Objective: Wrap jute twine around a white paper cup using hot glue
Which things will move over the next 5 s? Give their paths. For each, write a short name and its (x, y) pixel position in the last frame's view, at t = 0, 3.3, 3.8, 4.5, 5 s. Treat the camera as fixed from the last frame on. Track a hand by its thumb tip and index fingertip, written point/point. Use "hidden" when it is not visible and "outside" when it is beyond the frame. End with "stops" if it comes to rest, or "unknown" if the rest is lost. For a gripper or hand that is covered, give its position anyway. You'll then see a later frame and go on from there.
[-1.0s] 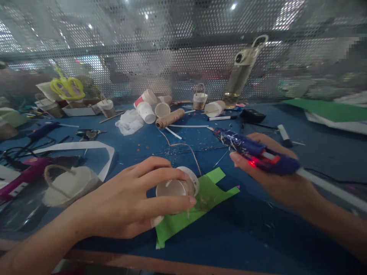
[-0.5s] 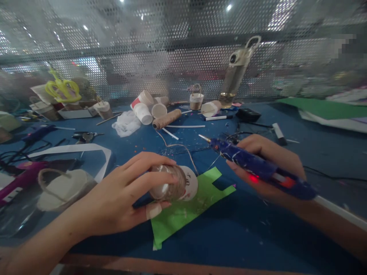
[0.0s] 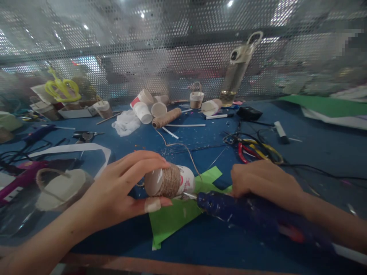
left hand: (169, 196)/(165, 167) (169, 197)/(170, 174) stops

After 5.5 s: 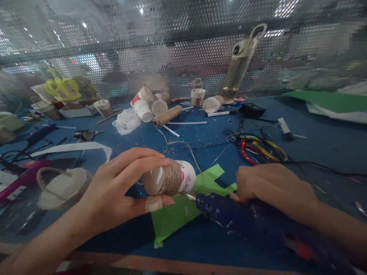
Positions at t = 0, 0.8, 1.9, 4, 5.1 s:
white paper cup wrapped in twine: (170, 177) (172, 180) (172, 178) (173, 183) (177, 190)
blue hot glue gun: (263, 219) (260, 230) (264, 216) (258, 187) (255, 171)
left hand: (173, 195)/(168, 164) (174, 198)/(169, 165) (172, 195)/(172, 169) (167, 198)/(167, 166) (172, 209)/(173, 169)

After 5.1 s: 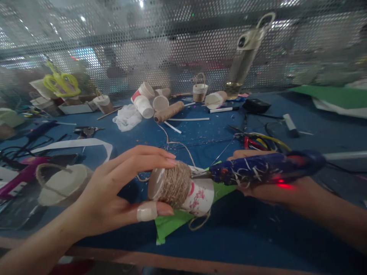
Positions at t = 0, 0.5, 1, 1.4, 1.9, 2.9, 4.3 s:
white paper cup wrapped in twine: (181, 188) (178, 182) (179, 183) (162, 153) (169, 160) (180, 166) (197, 182)
blue hot glue gun: (265, 169) (265, 185) (267, 160) (232, 199) (226, 213) stops
jute twine strand: (185, 146) (185, 146) (185, 146) (185, 146) (185, 146) (211, 197) (252, 198)
left hand: (175, 207)/(176, 166) (173, 196)/(172, 162) (166, 194)/(170, 159) (154, 166)/(152, 139) (158, 177)/(156, 145) (170, 187)/(169, 155) (193, 209)/(194, 182)
right hand: (231, 182)/(235, 179) (232, 201)/(244, 197) (231, 176)/(233, 169) (226, 202)/(225, 195) (236, 210)/(203, 187) (211, 194)/(212, 191) (234, 188)/(249, 186)

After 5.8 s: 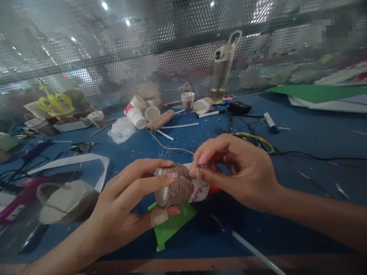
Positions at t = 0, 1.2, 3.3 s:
white paper cup wrapped in twine: (181, 185) (176, 190) (154, 173)
blue hot glue gun: (217, 209) (217, 209) (235, 205)
jute twine strand: (194, 155) (203, 149) (178, 142)
left hand: (174, 204)/(173, 179) (156, 199)/(166, 176) (152, 177)/(147, 159)
right hand: (191, 171)/(201, 167) (207, 139)/(203, 127) (214, 178)/(219, 192)

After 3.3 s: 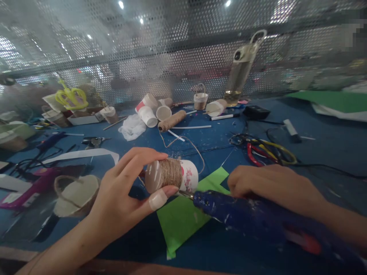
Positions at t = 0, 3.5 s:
white paper cup wrapped in twine: (172, 176) (186, 185)
blue hot glue gun: (264, 222) (288, 218)
left hand: (170, 181)/(165, 161) (161, 201)/(181, 187)
right hand: (236, 187)/(239, 203) (254, 182)/(271, 202)

